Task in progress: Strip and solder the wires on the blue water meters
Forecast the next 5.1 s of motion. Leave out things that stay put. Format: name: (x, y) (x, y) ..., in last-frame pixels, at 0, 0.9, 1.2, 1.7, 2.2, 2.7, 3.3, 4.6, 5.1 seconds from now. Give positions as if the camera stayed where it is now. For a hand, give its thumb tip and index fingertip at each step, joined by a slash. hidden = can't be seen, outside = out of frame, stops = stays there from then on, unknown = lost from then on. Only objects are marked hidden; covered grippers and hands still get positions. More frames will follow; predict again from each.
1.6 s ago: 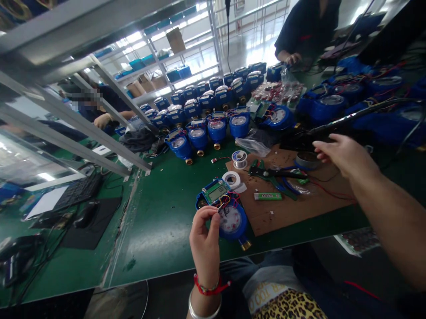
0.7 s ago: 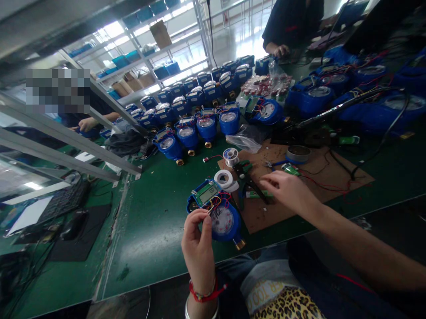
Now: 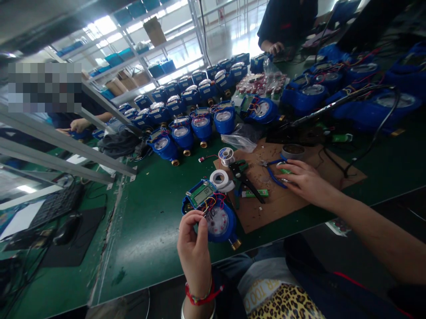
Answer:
black soldering iron: (326, 108) (326, 108) (326, 108) (326, 108) (333, 104) (370, 95) (333, 186) (324, 184) (287, 190)
right hand: (284, 181)/(277, 178) (271, 181)/(270, 182) (266, 182)/(259, 177) (277, 179)/(273, 176) (307, 116)/(304, 118) (344, 101)/(347, 102) (302, 189)/(304, 182) (299, 189)/(300, 182) (297, 182)/(300, 173)

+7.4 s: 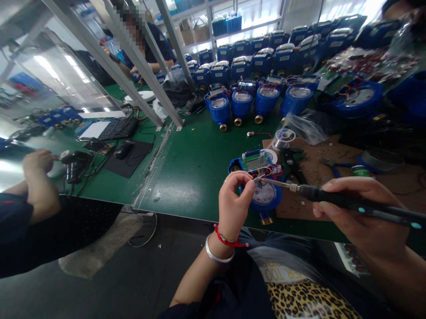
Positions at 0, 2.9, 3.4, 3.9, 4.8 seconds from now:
black soldering iron: (343, 201) outside outside stops
right hand: (317, 205)/(326, 189) outside outside (365, 214)/(351, 205) (338, 211)/(329, 200)

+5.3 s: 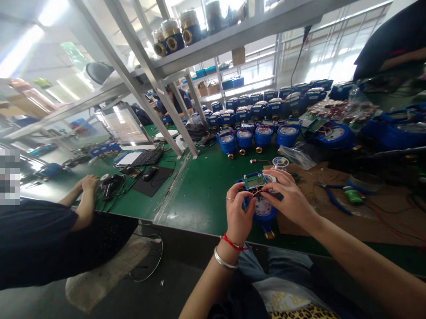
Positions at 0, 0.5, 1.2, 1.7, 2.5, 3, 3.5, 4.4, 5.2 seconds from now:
blue water meter with exposed LCD board: (260, 202) (259, 204) (259, 204) (259, 205) (260, 199) (261, 199) (257, 200) (249, 194) (249, 193)
green lighter: hidden hidden hidden hidden (302, 205) (333, 209) (283, 207) (281, 192) (260, 214)
left hand: (253, 199)/(253, 196) (246, 195)/(248, 195) (247, 197)/(248, 197) (247, 197)/(249, 198) (250, 195)/(245, 192) (252, 196)/(248, 191) (232, 184)/(235, 177) (243, 203)/(241, 198) (237, 202)/(239, 201)
right hand: (264, 192)/(263, 191) (254, 191)/(254, 190) (255, 193)/(247, 191) (253, 194)/(250, 194) (306, 208)/(298, 199) (329, 213)/(327, 214) (278, 213)/(272, 200) (282, 191)/(268, 191) (259, 209)/(254, 212)

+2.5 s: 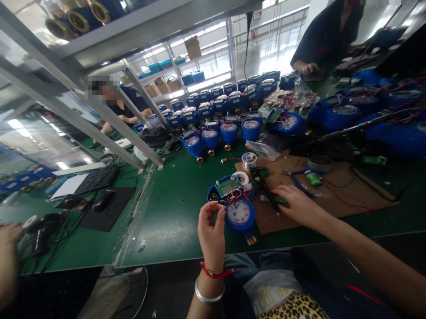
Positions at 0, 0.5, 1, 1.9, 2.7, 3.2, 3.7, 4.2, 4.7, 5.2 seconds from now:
blue water meter with exposed LCD board: (235, 207) (236, 208) (232, 208) (223, 205) (222, 204) stops
green lighter: (275, 199) (301, 199) (257, 215) (252, 199) (234, 234) (223, 229) (220, 223) (220, 224) stops
left hand: (222, 209)/(217, 205) (225, 210)/(220, 204) (202, 198)/(205, 188) (217, 220)/(214, 215) (211, 219)/(213, 218) stops
right hand: (279, 202)/(271, 194) (299, 205)/(297, 204) (254, 222)/(246, 208) (254, 198)/(241, 199) (233, 227)/(228, 233) (221, 210)/(225, 237) (217, 218)/(222, 231) (216, 218)/(220, 231) (216, 219)/(219, 232) (216, 220)/(219, 235)

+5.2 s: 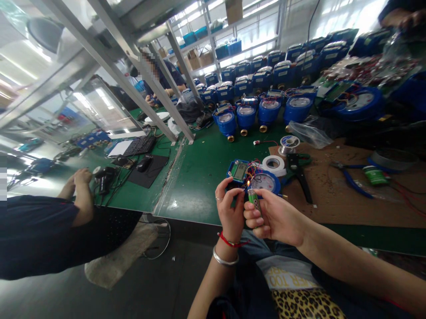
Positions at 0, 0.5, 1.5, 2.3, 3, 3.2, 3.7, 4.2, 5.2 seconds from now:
green lighter: (254, 200) (253, 202) (253, 203) (255, 206) (256, 204) (256, 203) (305, 176) (316, 178) (332, 182)
left hand: (241, 193)/(243, 193) (241, 193)/(244, 192) (242, 194)/(243, 193) (242, 194)/(243, 193) (241, 193)/(244, 192) (241, 193)/(244, 192) (243, 193)/(242, 190) (249, 189)/(245, 186) (243, 190)/(243, 187)
right hand: (249, 194)/(252, 207) (248, 195)/(251, 208) (249, 195)/(252, 210) (250, 193)/(253, 209) (251, 191)/(253, 207) (251, 191)/(253, 207) (306, 182)/(303, 178) (300, 182)/(300, 168) (259, 183)/(247, 173)

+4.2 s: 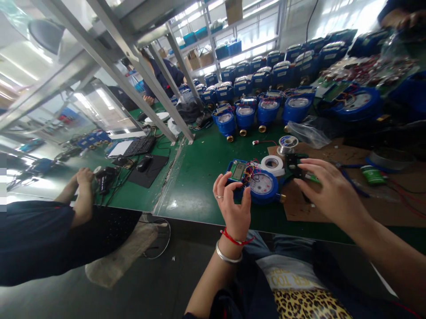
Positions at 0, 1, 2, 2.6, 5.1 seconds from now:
blue water meter with exposed LCD board: (255, 182) (254, 184) (255, 183) (256, 182) (173, 169)
green lighter: (312, 177) (324, 182) stops
left hand: (247, 188)/(243, 186) (241, 189)/(241, 187) (245, 187)/(248, 188) (248, 188)/(246, 186) (224, 118)/(222, 120)
right hand: (298, 182)/(298, 168) (257, 183)/(245, 173) (250, 176)/(250, 180) (276, 171)/(266, 164) (240, 218)/(232, 221)

